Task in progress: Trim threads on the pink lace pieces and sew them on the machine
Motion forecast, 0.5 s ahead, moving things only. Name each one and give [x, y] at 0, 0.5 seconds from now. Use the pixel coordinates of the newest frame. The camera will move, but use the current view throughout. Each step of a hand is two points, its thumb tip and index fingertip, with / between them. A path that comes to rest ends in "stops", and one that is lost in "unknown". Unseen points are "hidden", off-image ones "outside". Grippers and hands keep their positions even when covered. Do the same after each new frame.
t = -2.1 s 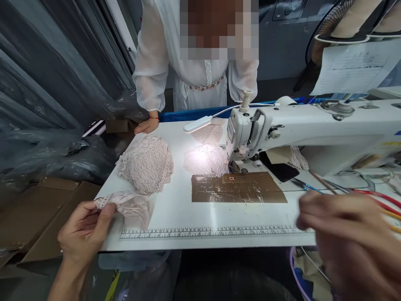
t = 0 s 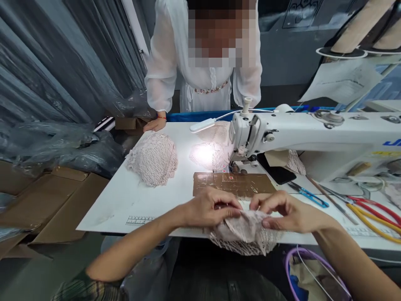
pink lace piece: [244, 232] [207, 239]
left hand: [241, 217]/[242, 218] [210, 248]/[221, 226]
right hand: [264, 233]/[260, 233] [233, 247]/[221, 245]

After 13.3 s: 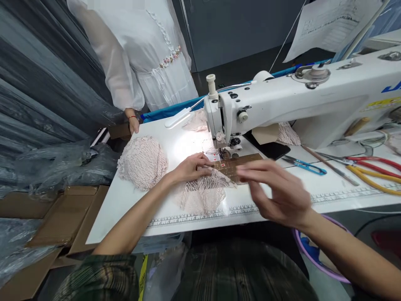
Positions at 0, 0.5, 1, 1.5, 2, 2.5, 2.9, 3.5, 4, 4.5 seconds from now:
pink lace piece: [204, 191] [204, 192] [207, 200] [200, 204] [201, 179] [203, 179] [199, 171] stops
left hand: [211, 173]/[213, 167] [211, 176]/[208, 171] [214, 185]/[213, 180] [191, 183]/[193, 187] [216, 147]/[213, 148] [211, 150]/[209, 151] [207, 180]/[209, 181] [215, 185]/[219, 178] [218, 189]/[216, 184] [217, 189]/[217, 184]

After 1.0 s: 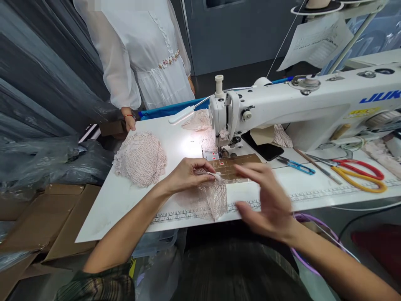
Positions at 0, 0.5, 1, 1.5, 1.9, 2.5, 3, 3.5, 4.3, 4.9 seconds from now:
pink lace piece: [209, 195] [203, 198] [201, 176] [203, 177] [200, 169] [200, 168] [200, 169] [199, 169] [200, 170] [203, 174]
left hand: [217, 180]/[214, 176] [195, 177]/[196, 182] [216, 147]/[213, 148] [211, 149]/[210, 150] [208, 177]/[210, 179] [215, 183]/[219, 176] [218, 186]/[216, 182] [217, 186]/[218, 181] [217, 185]/[217, 181] [218, 178]/[216, 165]

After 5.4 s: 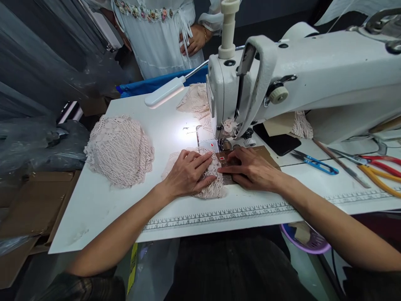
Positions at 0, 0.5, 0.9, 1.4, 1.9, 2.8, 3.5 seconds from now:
pink lace piece: [198, 173] [199, 174] [198, 173] [199, 172] [200, 165] [199, 164] [200, 159]
left hand: [214, 178]/[214, 162] [215, 179]/[217, 161] [213, 178]/[216, 163] [217, 175]/[217, 159] [217, 167]/[219, 154] stops
right hand: [232, 175]/[218, 172] [231, 175]/[218, 173] [232, 175]/[218, 172] [231, 175]/[218, 170] [231, 168]/[220, 166] [232, 168]/[221, 165] [232, 168]/[220, 163]

